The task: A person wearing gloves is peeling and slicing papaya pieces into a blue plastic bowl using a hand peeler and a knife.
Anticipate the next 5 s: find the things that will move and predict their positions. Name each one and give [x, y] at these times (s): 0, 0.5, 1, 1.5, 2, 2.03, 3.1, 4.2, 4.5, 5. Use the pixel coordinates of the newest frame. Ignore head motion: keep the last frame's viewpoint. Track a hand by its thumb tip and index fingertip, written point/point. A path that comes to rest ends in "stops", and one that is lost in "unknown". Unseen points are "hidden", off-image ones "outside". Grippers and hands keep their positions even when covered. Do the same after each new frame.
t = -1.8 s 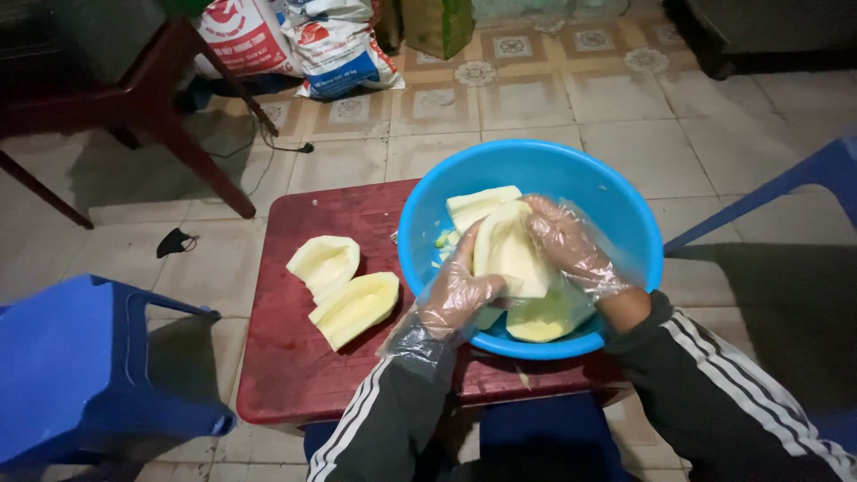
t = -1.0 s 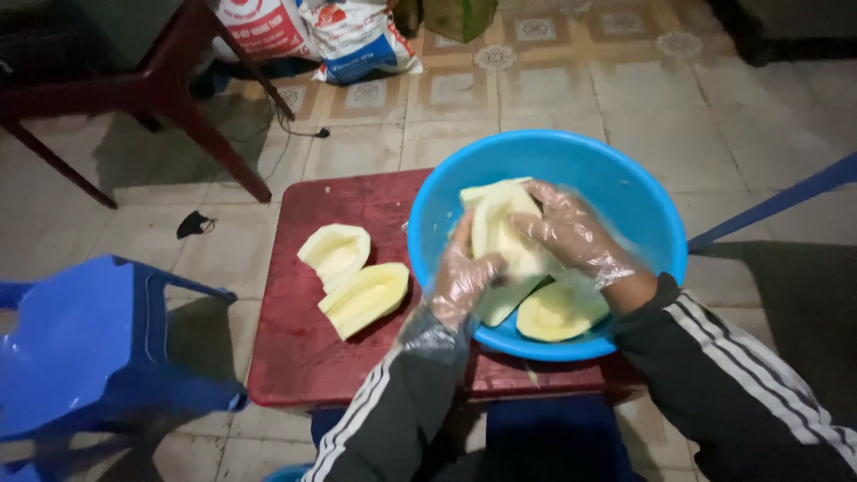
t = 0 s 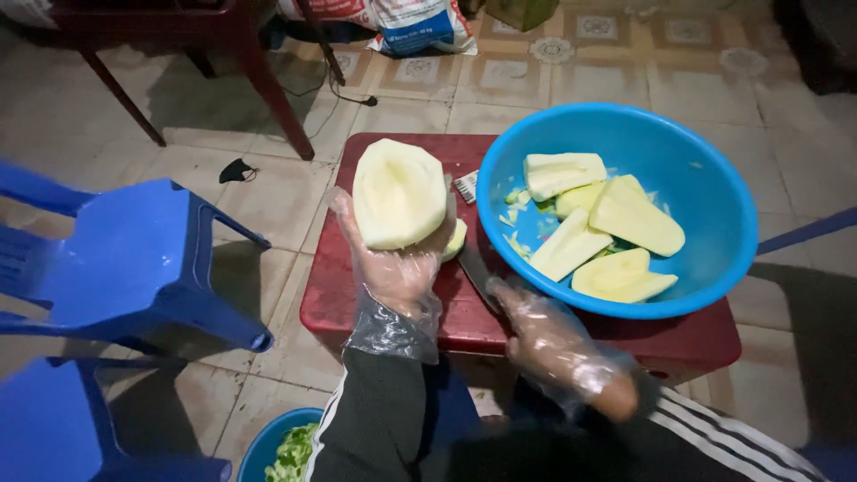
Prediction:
hollow pale papaya half: [399, 194] [380, 195] [454, 195] [576, 248] [576, 248] [576, 248] [576, 248] [545, 262] [551, 254] [605, 209]
dark-bladed knife: [482, 281] [614, 272] [602, 265] [695, 270] [713, 271] [715, 273] [718, 286] [738, 303] [746, 208] [648, 161]
left hand: [337, 196]/[388, 166] [317, 203]/[361, 164] [393, 194]/[427, 169] [547, 208]/[542, 169] [586, 360]/[585, 344] [586, 359]/[578, 348] [569, 359]/[576, 335] [553, 246]/[540, 214] [546, 242]/[535, 218] [571, 141]/[579, 173]
right hand: [518, 344]/[492, 287] [619, 321]/[594, 279] [623, 329]/[594, 305] [658, 305]/[646, 293] [672, 296]/[661, 281] [672, 296]/[660, 281] [679, 302]/[666, 292] [716, 320]/[685, 318] [716, 207]/[694, 186] [604, 209]/[603, 180]

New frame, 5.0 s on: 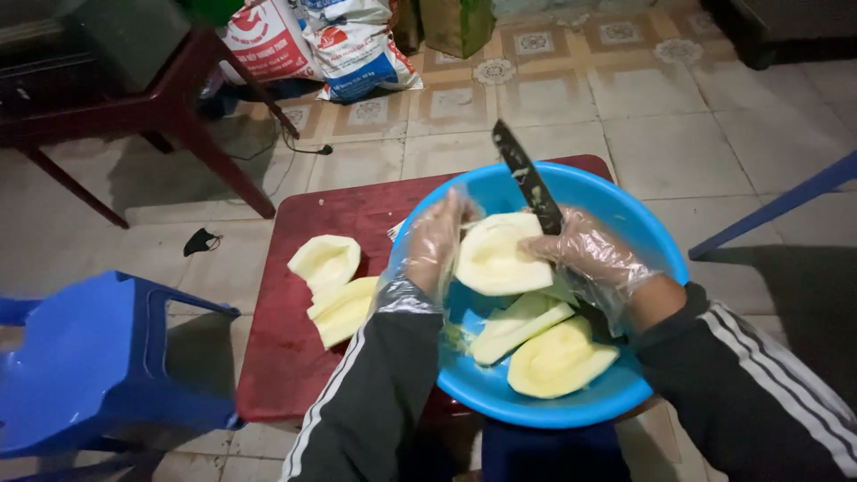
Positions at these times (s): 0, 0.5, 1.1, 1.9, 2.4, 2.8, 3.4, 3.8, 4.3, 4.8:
hollow pale papaya half: [502, 253] [467, 213] [463, 221] [452, 251] [463, 267] [474, 280] [479, 289] [470, 291] [475, 303] [492, 323]
dark-bladed knife: [538, 197] [556, 208] [576, 183] [493, 257] [508, 257] [515, 255] [514, 255] [514, 280] [515, 267] [503, 249]
left hand: [458, 189]/[483, 214] [475, 204]/[464, 212] [455, 215]/[433, 198] [440, 252]/[418, 206] [459, 263]/[446, 209] [470, 274]/[462, 216] [477, 278]/[476, 225] [468, 283]/[472, 221] [473, 291]/[481, 233] [495, 314]/[512, 275]
right hand: [501, 254]/[504, 219] [557, 164]/[522, 192] [564, 173]/[555, 164] [513, 276]/[501, 234] [529, 276]/[513, 233] [546, 273]/[520, 232] [544, 273]/[519, 232] [547, 297]/[520, 252] [556, 292]/[522, 249] [531, 264]/[505, 231]

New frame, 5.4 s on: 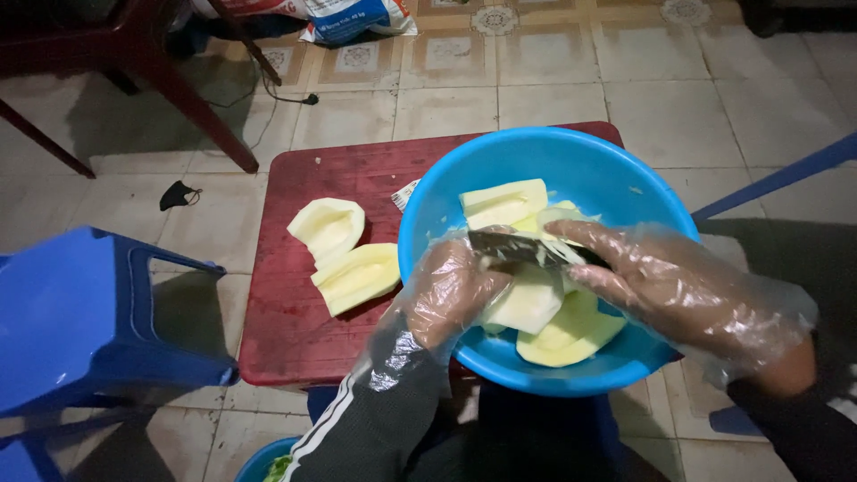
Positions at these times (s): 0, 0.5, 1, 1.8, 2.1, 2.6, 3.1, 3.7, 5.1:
hollow pale papaya half: [525, 295] [513, 253] [558, 244] [500, 229] [492, 242] [491, 241] [512, 241] [515, 244] [378, 203]
dark-bladed knife: [536, 250] [560, 212] [575, 181] [554, 216] [533, 207] [518, 237] [551, 188] [556, 192] [621, 190]
left hand: [516, 260]/[523, 236] [497, 237]/[494, 203] [502, 206]/[512, 192] [498, 247]/[497, 208] [496, 247]/[498, 216] [512, 256]/[496, 228] [525, 267]/[505, 236] [526, 268]/[514, 237] [375, 232]/[381, 224]
right hand: [573, 269]/[547, 225] [586, 229]/[562, 201] [569, 242]/[545, 212] [582, 234]/[570, 244] [559, 235]/[551, 185] [553, 264]/[544, 209] [575, 233]/[560, 189] [585, 232]/[566, 178] [651, 222]/[634, 197]

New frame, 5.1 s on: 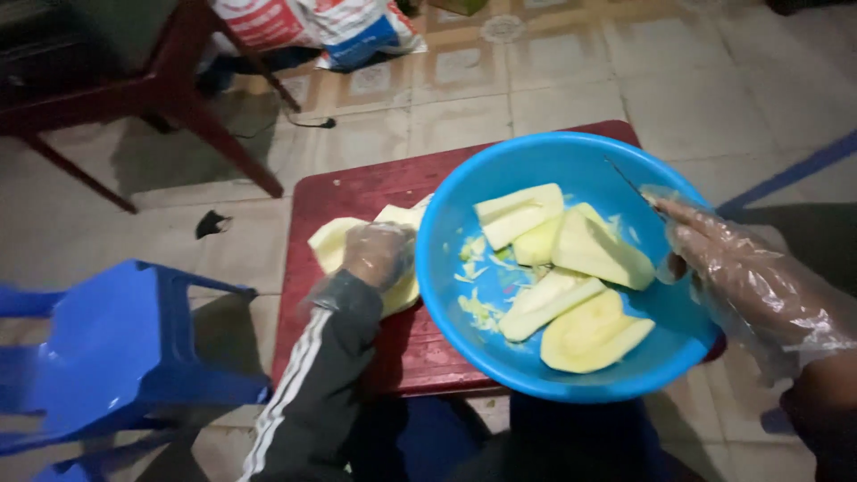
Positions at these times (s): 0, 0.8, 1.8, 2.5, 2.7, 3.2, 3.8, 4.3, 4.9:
dark-bladed knife: [643, 195] [659, 211] [552, 274] [542, 245] [572, 226] [565, 212] [539, 242] [549, 287] [554, 280]
tapered yellow papaya piece: [600, 249] [600, 213] [516, 272] [543, 304] [536, 285] [552, 309] [530, 312] [519, 297] [512, 312]
left hand: [399, 249]/[404, 241] [600, 253]/[606, 215] [472, 251]/[539, 255] [495, 270]/[553, 280] [488, 262]/[563, 271] [503, 271]/[583, 290] [486, 270]/[564, 280] [504, 297]/[522, 246] [493, 307]/[498, 246]
right hand: [676, 227]/[657, 201] [691, 252]/[659, 207] [595, 298]/[568, 242] [578, 286]/[555, 237] [608, 266]/[576, 217] [606, 258]/[587, 215] [582, 274]/[558, 222] [591, 323]/[562, 263] [595, 307]/[562, 253]

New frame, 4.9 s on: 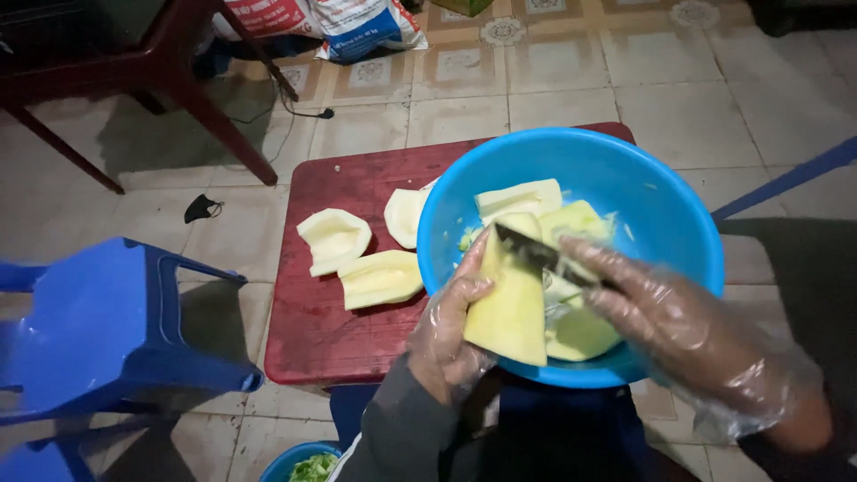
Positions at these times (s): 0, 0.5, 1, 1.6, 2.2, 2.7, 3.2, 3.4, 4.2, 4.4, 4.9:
dark-bladed knife: [552, 260] [532, 229] [590, 233] [648, 238] [648, 246] [637, 242] [636, 228] [645, 246] [562, 222] [553, 228] [589, 212]
tapered yellow papaya piece: [509, 292] [517, 309] [352, 189] [361, 201] [367, 209] stops
long grooved pale papaya piece: [518, 201] [518, 201] [518, 201] [518, 201] [518, 201] [513, 204] [510, 214] [538, 194] [526, 191] [524, 191] [525, 261]
left hand: [492, 284]/[496, 228] [503, 303]/[520, 256] [372, 194]/[330, 148] [394, 164]/[390, 159] [508, 230]/[528, 207] [517, 223]/[512, 211] [496, 224]/[489, 193] [527, 203]/[518, 163] [521, 170]/[526, 153] [520, 188]/[519, 162] [530, 258]/[541, 207]
right hand: [591, 284]/[560, 235] [566, 264]/[544, 220] unknown

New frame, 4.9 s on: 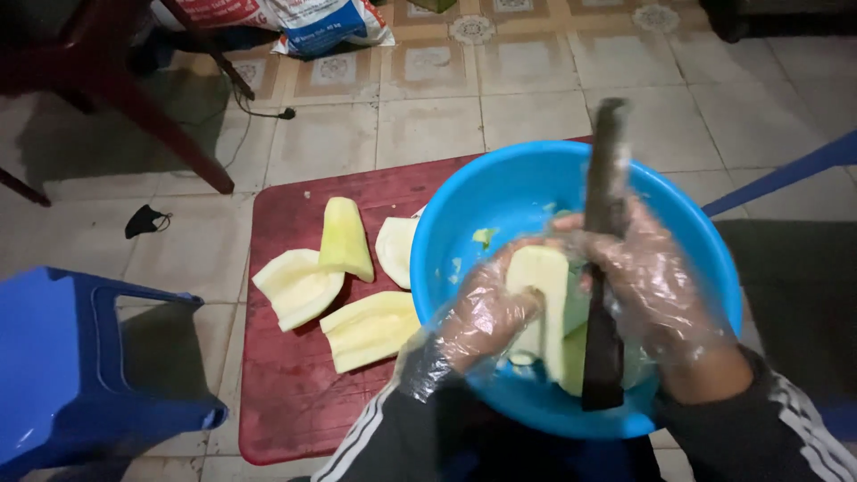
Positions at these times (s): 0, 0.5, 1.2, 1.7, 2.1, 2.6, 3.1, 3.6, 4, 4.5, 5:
dark-bladed knife: [605, 248] [622, 255] [594, 242] [584, 288] [570, 301] [559, 300] [543, 308] [555, 298] [595, 298] [578, 262] [685, 269]
long grooved pale papaya piece: [538, 305] [563, 258] [520, 196] [488, 192] [506, 205] [466, 190] [465, 198] [468, 212] [487, 220] [553, 247] [386, 252]
left hand: [539, 297]/[547, 238] [541, 223]/[535, 191] [555, 261]/[551, 166] [444, 191]/[530, 167] [458, 187]/[543, 164] [421, 193]/[482, 150] [415, 226]/[494, 177] [436, 249]/[500, 187] [448, 236]/[506, 182] [540, 243]/[584, 224] [352, 227]/[380, 210]
right hand: [555, 244]/[572, 202] [577, 267]/[591, 197] [601, 246]/[553, 252] [601, 335]/[580, 318] [584, 343]/[568, 307] [574, 337]/[562, 287] [578, 358]/[556, 299] [589, 344]/[577, 291] [620, 319]/[581, 371] [583, 326]/[563, 283] [640, 309]/[627, 284]

